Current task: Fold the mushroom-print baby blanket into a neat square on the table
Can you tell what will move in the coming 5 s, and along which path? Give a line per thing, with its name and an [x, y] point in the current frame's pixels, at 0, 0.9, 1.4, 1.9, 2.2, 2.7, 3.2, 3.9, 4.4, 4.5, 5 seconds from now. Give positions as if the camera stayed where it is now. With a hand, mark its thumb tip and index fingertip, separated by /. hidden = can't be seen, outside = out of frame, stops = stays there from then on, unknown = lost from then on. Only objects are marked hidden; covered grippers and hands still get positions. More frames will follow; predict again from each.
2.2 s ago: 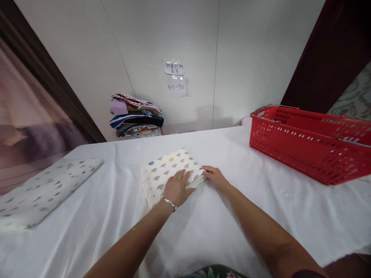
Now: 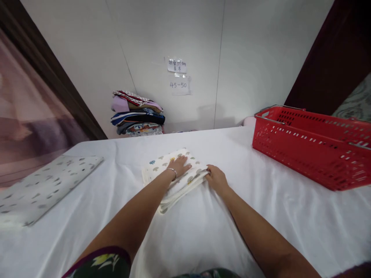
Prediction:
left hand: [191, 166]/[188, 158] [191, 178]/[192, 174] [195, 177]/[193, 174] [192, 177]/[191, 175] [195, 182]/[192, 172] [193, 178]/[192, 175] stops
right hand: [208, 175]/[205, 172] [209, 175]/[206, 172] [209, 180]/[202, 178] [207, 181]/[204, 182] [210, 180]/[207, 182] [207, 180]/[201, 178] [201, 179]/[197, 176] [201, 178]/[198, 176] [201, 179]/[198, 177] stops

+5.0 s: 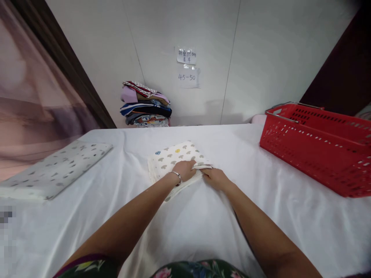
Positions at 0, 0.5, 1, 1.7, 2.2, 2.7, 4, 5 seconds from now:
left hand: [195, 169]/[194, 168] [195, 170]/[195, 167] [195, 170]/[195, 168] [195, 171]/[195, 167] [194, 174]/[196, 169] [199, 177]/[198, 167] [189, 165]/[186, 156] [189, 157]/[188, 149]
right hand: [205, 175]/[199, 170] [203, 175]/[199, 171] [202, 173]/[200, 171] [206, 177]/[203, 177] [200, 177]/[196, 176] [200, 180]/[197, 180] [199, 181]/[195, 180] [199, 182]/[193, 181]

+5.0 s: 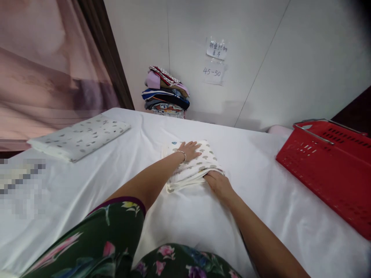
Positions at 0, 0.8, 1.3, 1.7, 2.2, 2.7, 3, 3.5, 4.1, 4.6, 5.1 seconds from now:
left hand: [201, 153]/[201, 145] [201, 154]/[201, 146] [206, 161]/[205, 153] [204, 167]/[204, 162] [201, 177]/[207, 170] [201, 179]/[207, 173] [201, 179]/[207, 173] [203, 182]/[207, 172] [213, 179]/[216, 178] [214, 176]/[214, 176] [214, 175]/[216, 177]
right hand: [208, 179]/[201, 178] [202, 183]/[197, 182] [203, 183]/[197, 181] [203, 182]/[199, 184] [202, 182]/[200, 185] [222, 175]/[218, 176] [225, 173]/[224, 170] [224, 174]/[219, 171] [223, 174]/[219, 171] [222, 173]/[219, 172] [221, 176]/[218, 169]

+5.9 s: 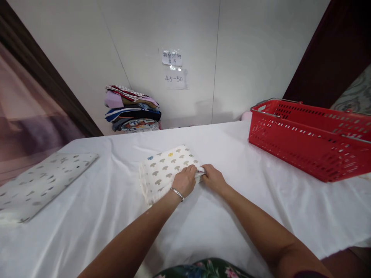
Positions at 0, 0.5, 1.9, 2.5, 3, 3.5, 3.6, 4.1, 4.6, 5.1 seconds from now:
white mushroom-print baby blanket: [170, 172] [173, 174] [167, 176] [175, 174] [177, 170] [177, 169] [175, 171] [171, 181] [172, 183] [173, 185]
left hand: [192, 177]/[196, 172] [194, 179]/[198, 175] [171, 193]/[169, 179] [152, 179]/[148, 170] [151, 170]/[144, 159] [153, 170]/[148, 161] [153, 174]/[149, 165] [148, 195]/[147, 185] [150, 195]/[151, 185] [148, 192]/[147, 186]
right hand: [205, 175]/[201, 168] [205, 176]/[201, 169] [183, 172]/[183, 161] [191, 164]/[195, 156] [188, 156]/[191, 145] [189, 154]/[192, 146] [189, 152]/[191, 145] [167, 212]/[166, 194] [174, 215]/[167, 198] [176, 214]/[171, 198]

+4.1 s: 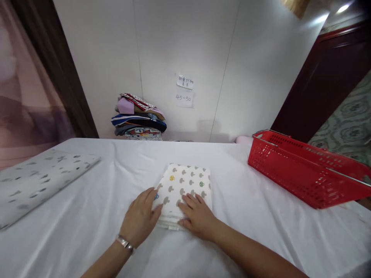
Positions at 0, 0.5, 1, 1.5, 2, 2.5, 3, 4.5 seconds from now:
white mushroom-print baby blanket: [184, 192] [184, 195] [184, 198] [181, 200] [177, 199] [181, 198] stops
left hand: [161, 205]/[160, 194] [161, 206]/[162, 196] [159, 203]/[154, 196] [158, 209]/[152, 197] [150, 205]/[152, 198] [158, 216]/[161, 212] [158, 213]/[160, 216] [159, 216]/[161, 219]
right hand: [179, 226]/[178, 206] [184, 231]/[178, 211] [185, 231]/[181, 212] [154, 234]/[154, 205] [173, 217]/[172, 213] [180, 220]/[177, 220] [181, 219]/[179, 224] [180, 224]/[174, 221]

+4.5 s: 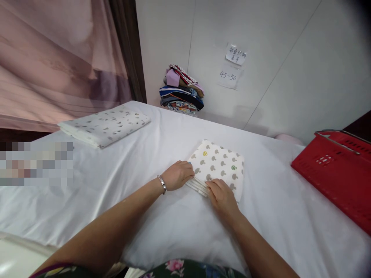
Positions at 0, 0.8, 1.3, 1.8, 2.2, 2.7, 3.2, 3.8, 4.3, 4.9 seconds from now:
left hand: [193, 176]/[193, 179] [190, 177]/[196, 180] [195, 180]/[195, 182] [195, 182]/[195, 181] [195, 181]/[199, 180] [192, 179]/[198, 181] [198, 182]/[203, 183] [197, 182]/[201, 184] [202, 184]/[207, 184] [200, 184]/[204, 186]
right hand: [210, 188]/[204, 184] [213, 191]/[204, 188] [211, 191]/[205, 189] [209, 190]/[204, 187] [212, 192]/[204, 185] [210, 190]/[205, 182] [210, 190]/[205, 187] [238, 212]/[229, 199] [239, 209]/[233, 197] [234, 209]/[229, 196]

